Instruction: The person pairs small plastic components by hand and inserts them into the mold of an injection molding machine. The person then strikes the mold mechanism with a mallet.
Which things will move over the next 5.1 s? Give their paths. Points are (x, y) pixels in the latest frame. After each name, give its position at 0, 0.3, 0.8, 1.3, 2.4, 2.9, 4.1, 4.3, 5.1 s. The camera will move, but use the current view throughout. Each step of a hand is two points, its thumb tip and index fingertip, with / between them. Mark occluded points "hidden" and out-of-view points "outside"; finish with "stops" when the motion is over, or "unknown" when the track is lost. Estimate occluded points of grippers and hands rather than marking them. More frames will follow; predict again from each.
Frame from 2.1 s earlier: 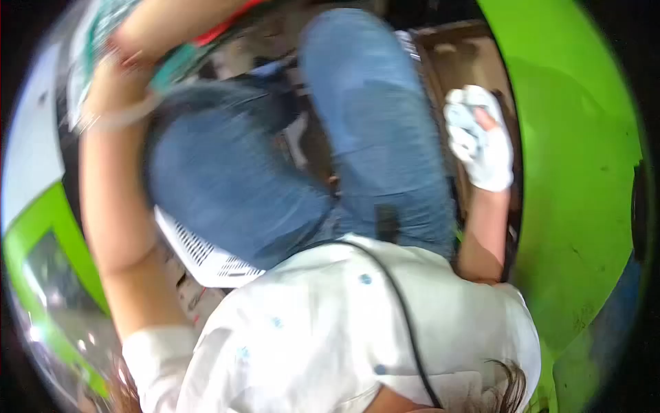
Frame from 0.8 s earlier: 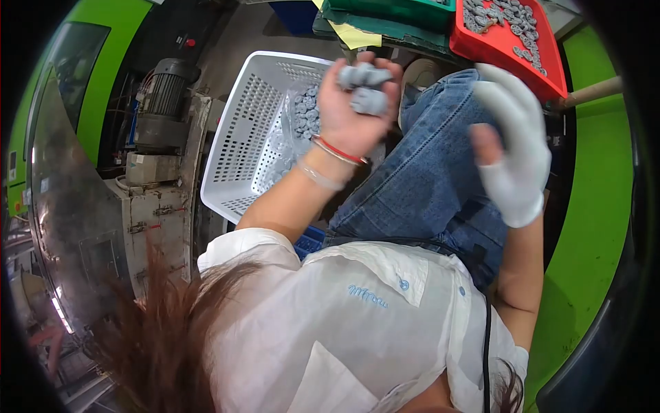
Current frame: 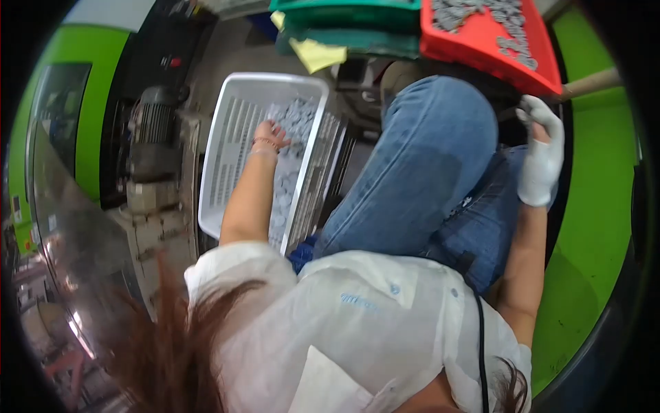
left hand: (271, 121)/(275, 121) outside (528, 47)/(513, 30) (537, 57)/(530, 54) (530, 71)/(516, 59) (544, 61)/(529, 66) (539, 63)/(528, 58) (546, 73)/(532, 64) (545, 78)/(538, 67)
right hand: (539, 119)/(533, 109) (512, 94)/(505, 91) (494, 115)/(491, 103) (500, 117)/(498, 111) (500, 122)/(498, 118) (502, 123)/(500, 120) (496, 125)/(495, 122) (496, 125)/(495, 122) unknown

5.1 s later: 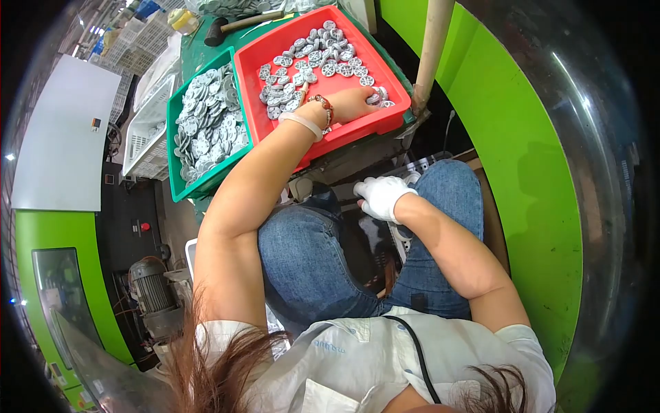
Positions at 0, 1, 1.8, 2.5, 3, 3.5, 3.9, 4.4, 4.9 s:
handful of small grey plastic discs: hidden (343, 77) (266, 221) (205, 153) (334, 105) (339, 117) (321, 121) (346, 148) (351, 128)
green sliding safety door with window and black handle: (589, 163) (589, 163) (589, 163) hidden hidden hidden outside stops
left hand: (384, 109)/(376, 99) (355, 72)/(355, 71) (237, 185)/(256, 189) (173, 110)/(196, 119) (313, 51)/(335, 68) (324, 65)/(336, 81) (308, 71)/(320, 79) (351, 85)/(359, 83) (376, 87)/(379, 85)

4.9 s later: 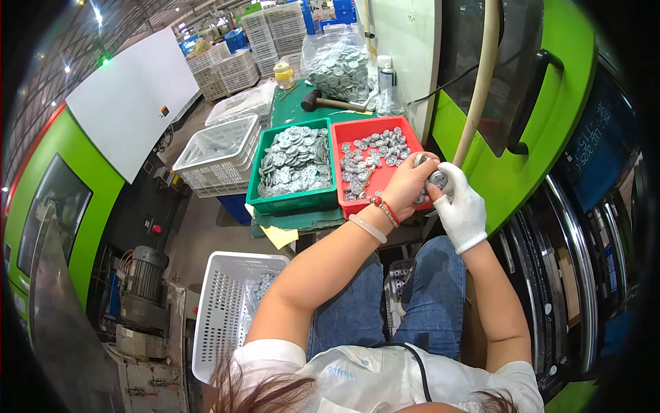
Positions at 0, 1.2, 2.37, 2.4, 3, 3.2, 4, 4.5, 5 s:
handful of small grey plastic discs: (423, 176) (490, 266) (563, 333) (563, 334) (538, 226) (541, 233) (552, 229) (555, 232) (554, 234)
small grey paired plastic disc: (437, 179) (516, 263) (577, 346) (577, 346) (624, 226) (630, 197) (626, 186) (625, 184) (624, 180)
left hand: (437, 160)/(437, 161) (513, 261)/(513, 256) (578, 334)/(572, 342) (578, 336)/(572, 344) (551, 223)/(549, 224) (551, 235)/(549, 236) (559, 228)/(556, 229) (562, 233)/(559, 233) (561, 235)/(558, 236)
right hand: (434, 188)/(445, 166) (525, 276)/(530, 257) (569, 361)/(588, 336) (568, 361)/(588, 337) (621, 229)/(625, 223) (629, 197)/(631, 193) (625, 186)/(627, 182) stops

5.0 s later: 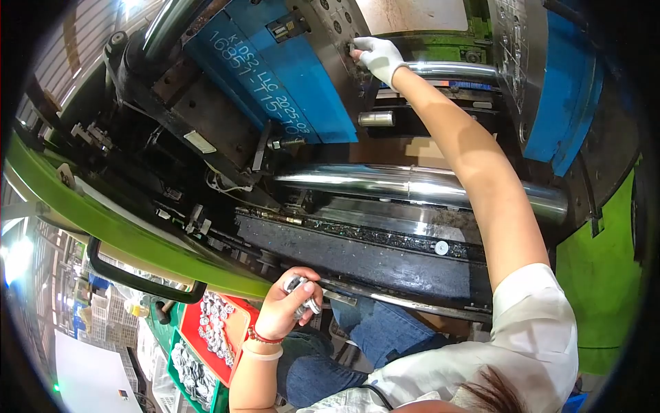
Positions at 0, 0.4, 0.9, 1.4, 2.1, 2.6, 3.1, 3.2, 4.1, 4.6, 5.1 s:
handful of small grey plastic discs: (302, 294) (303, 297) (317, 277) (341, 270) (346, 270) (348, 272) (346, 267) stops
left hand: (311, 283)/(317, 277) (311, 284)/(317, 279) (328, 261)/(334, 257) (353, 257)/(355, 256) (360, 260)/(360, 259) (363, 262)/(363, 261) (361, 257)/(361, 257) stops
right hand: (354, 53)/(354, 42) (353, 53)/(354, 43) (361, 69)/(358, 48) (356, 46)/(358, 43) (349, 50)/(356, 41) (350, 50)/(355, 42) (350, 48)/(356, 42) (349, 48)/(355, 41) (354, 49)/(355, 46) stops

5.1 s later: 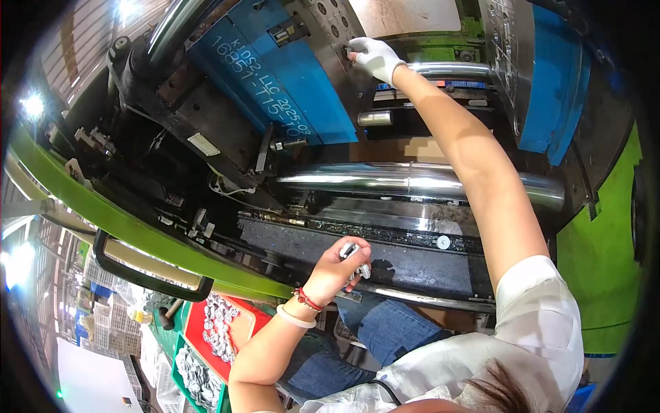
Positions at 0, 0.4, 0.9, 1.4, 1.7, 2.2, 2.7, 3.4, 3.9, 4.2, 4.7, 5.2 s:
handful of small grey plastic discs: (355, 260) (355, 261) (356, 261) (323, 236) (317, 246) (326, 256) (295, 272) (302, 270) (305, 273) (311, 278) (324, 268) (325, 270)
small grey paired plastic disc: hidden hidden hidden hidden (314, 242) (320, 251) (304, 249) (306, 258) (335, 119) (348, 33) (343, 30) (338, 29)
right hand: (351, 56)/(350, 44) (349, 54)/(351, 44) (357, 62)/(352, 52) (312, 226)/(318, 215) (315, 253)/(313, 236) (315, 258)/(324, 247) (308, 241)/(300, 248) (305, 257)/(302, 250) (340, 121)/(332, 109) (349, 41)/(350, 25) (341, 37)/(341, 24) (337, 35)/(339, 22)

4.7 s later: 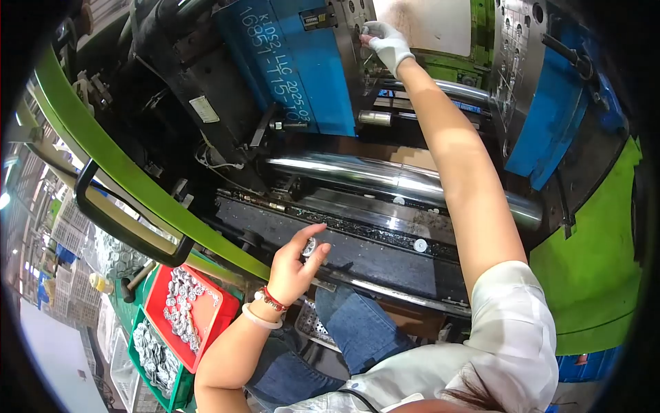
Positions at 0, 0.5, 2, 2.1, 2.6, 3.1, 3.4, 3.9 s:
handful of small grey plastic discs: (308, 248) (310, 250) (287, 258) (285, 259) (286, 258) (289, 265) (285, 262) (289, 268)
left hand: (327, 247)/(324, 228) (331, 252)/(325, 231) (300, 252)/(271, 214) (299, 249)/(278, 217) (271, 234)/(289, 237) (270, 234)/(295, 239) (272, 233)/(290, 238) (281, 233)/(301, 239)
right hand: (362, 36)/(365, 25) (359, 34)/(363, 23) (288, 244)/(288, 231) (285, 227)/(290, 216) (287, 231)/(284, 215) (290, 226)/(290, 222) (292, 231)/(292, 216) (292, 220)/(283, 191)

